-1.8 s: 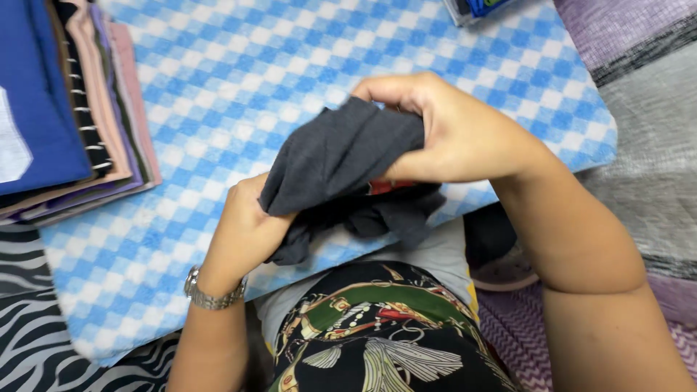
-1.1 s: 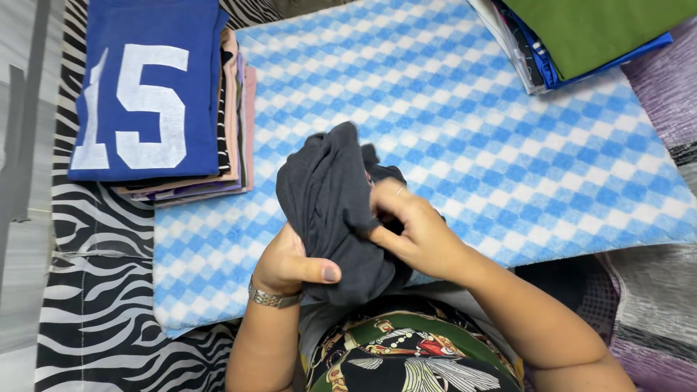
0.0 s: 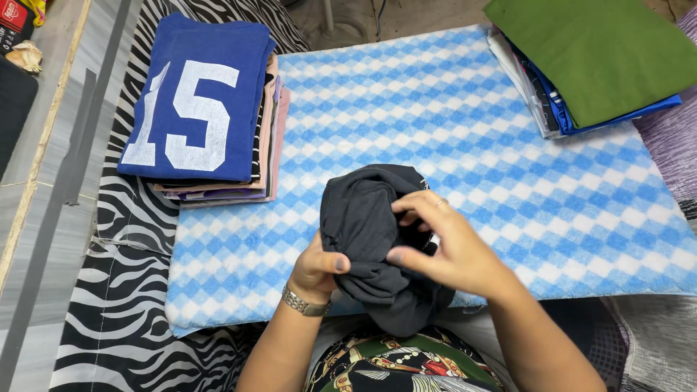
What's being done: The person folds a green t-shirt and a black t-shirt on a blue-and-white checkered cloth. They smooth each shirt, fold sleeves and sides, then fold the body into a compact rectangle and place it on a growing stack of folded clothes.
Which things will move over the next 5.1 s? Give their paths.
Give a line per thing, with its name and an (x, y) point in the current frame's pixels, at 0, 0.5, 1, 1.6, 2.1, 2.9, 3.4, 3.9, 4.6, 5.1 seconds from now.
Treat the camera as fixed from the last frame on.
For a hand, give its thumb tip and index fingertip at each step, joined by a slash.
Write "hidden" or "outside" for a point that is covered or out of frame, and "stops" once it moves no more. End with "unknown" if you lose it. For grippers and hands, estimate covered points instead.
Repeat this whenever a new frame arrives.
black t-shirt: (376, 245) (401, 204) (458, 277) (446, 262) (395, 170) (383, 181) (375, 198) (370, 202) (370, 195) (366, 196)
left hand: (348, 260)/(375, 202) (226, 244)/(232, 207) (91, 215)/(87, 209) (338, 222)/(344, 212) (314, 114)/(294, 88) (228, 241)/(227, 233) (395, 241)/(391, 226) (383, 195)/(377, 172) (393, 217)/(396, 200) (411, 267)/(418, 262)

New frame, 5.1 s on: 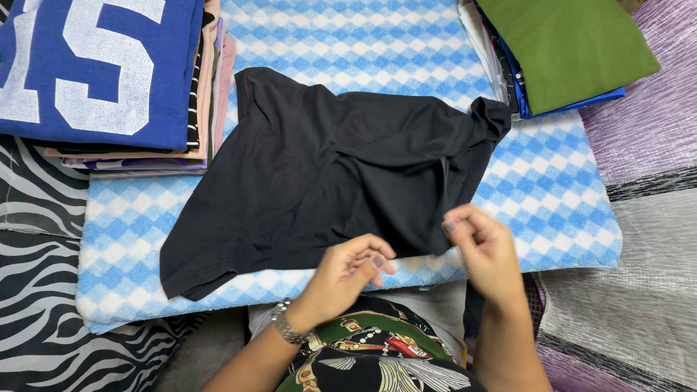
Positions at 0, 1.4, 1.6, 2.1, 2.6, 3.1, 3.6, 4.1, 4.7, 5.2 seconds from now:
black t-shirt: (332, 180) (311, 188) (314, 192) (311, 203) (319, 193) (397, 69) (352, 148) (374, 125) (354, 157) (359, 174)
left hand: (382, 262)/(388, 255) (241, 304)/(229, 272) (225, 285)/(210, 251) (236, 285)/(239, 234) (287, 242)/(295, 203) (268, 24)/outside (180, 244)/(189, 206) (122, 214)/(111, 207) (238, 286)/(232, 254) (217, 319)/(217, 288)
right hand: (448, 222)/(443, 225) (434, 194)/(438, 175) (476, 175)/(473, 164) (470, 194)/(449, 184) (445, 197)/(442, 203) (593, 4)/(592, 0) (560, 226)/(545, 201) (612, 176)/(600, 170) (505, 248)/(502, 234) (540, 270)/(540, 262)

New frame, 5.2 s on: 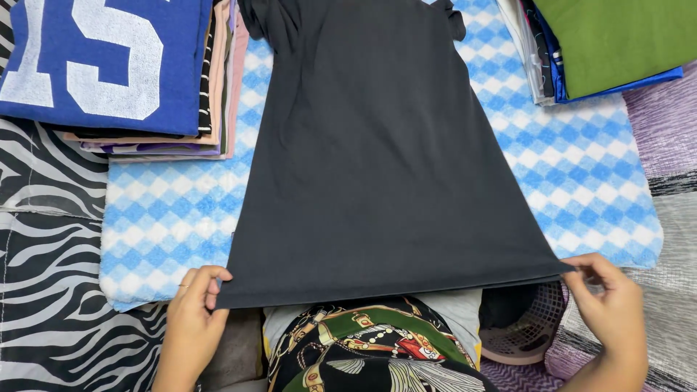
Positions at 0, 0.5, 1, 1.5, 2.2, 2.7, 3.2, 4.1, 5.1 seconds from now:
black t-shirt: (376, 158) (379, 142) (385, 136) (386, 134) (386, 134) (386, 134) (386, 134) (386, 134) (394, 147)
left hand: (228, 300)/(229, 270) (266, 115)/(251, 114) (253, 82)/(245, 89) (380, 149)/(374, 118) (277, 186)/(249, 152) (344, 231)/(329, 190) (273, 244)/(235, 215) (312, 104)/(282, 71) (262, 224)/(259, 220)
right hand: (565, 268)/(565, 259) (514, 107)/(515, 106) (510, 68)/(518, 74) (377, 140)/(377, 113) (483, 166)/(499, 139) (409, 215)/(418, 178) (518, 214)/(562, 190) (454, 109)/(482, 82) (517, 202)/(523, 206)

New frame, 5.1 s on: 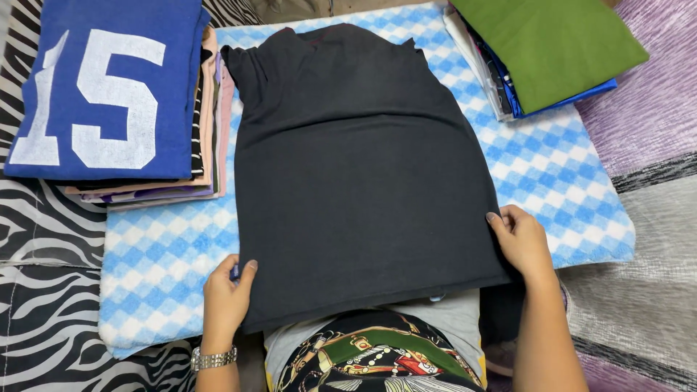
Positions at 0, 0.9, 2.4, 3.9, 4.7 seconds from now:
black t-shirt: (362, 180) (364, 194) (364, 180) (371, 192) (388, 176)
left hand: (253, 266)/(250, 263) (289, 329)/(276, 333) (351, 115)/(346, 100) (394, 134)/(389, 120) (359, 74)/(349, 76)
right hand: (492, 216)/(500, 218) (498, 297)/(500, 300) (463, 144)/(455, 137) (480, 146)/(475, 136) (607, 64)/(585, 85)

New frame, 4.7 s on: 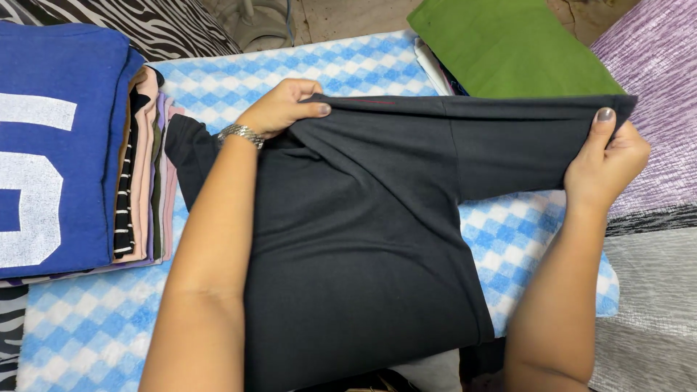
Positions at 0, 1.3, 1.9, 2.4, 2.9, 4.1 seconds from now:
black t-shirt: (365, 223) (347, 231) (379, 236) (387, 236) (385, 244) (381, 242)
left hand: (331, 110)/(319, 112) (220, 267)/(208, 269) (220, 272)/(201, 258) (194, 214)/(181, 200) (220, 281)/(202, 257) (210, 143)/(181, 110)
right hand: (604, 108)/(579, 127) (461, 204)/(470, 203) (514, 220)/(533, 208) (293, 234)/(291, 214) (209, 232)/(207, 225) (293, 262)/(303, 219)

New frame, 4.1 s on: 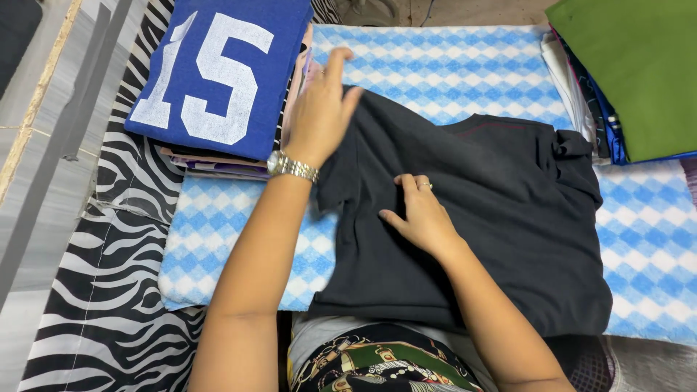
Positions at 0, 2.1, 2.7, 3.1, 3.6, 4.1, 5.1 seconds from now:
black t-shirt: (463, 218) (526, 53) (426, 146) (441, 190) (444, 197) (435, 204) (439, 197)
left hand: (360, 90)/(350, 58) (276, 48)/(284, 11) (284, 240)/(294, 220) (269, 320)/(287, 293) (358, 168)/(358, 154) (318, 99)/(308, 93) (377, 93)/(374, 75)
right hand: (381, 215)/(397, 182) outside (602, 239)/(590, 229) outside/(681, 295) (559, 187)/(552, 176) (540, 101)/(558, 76) (482, 106)/(493, 90)

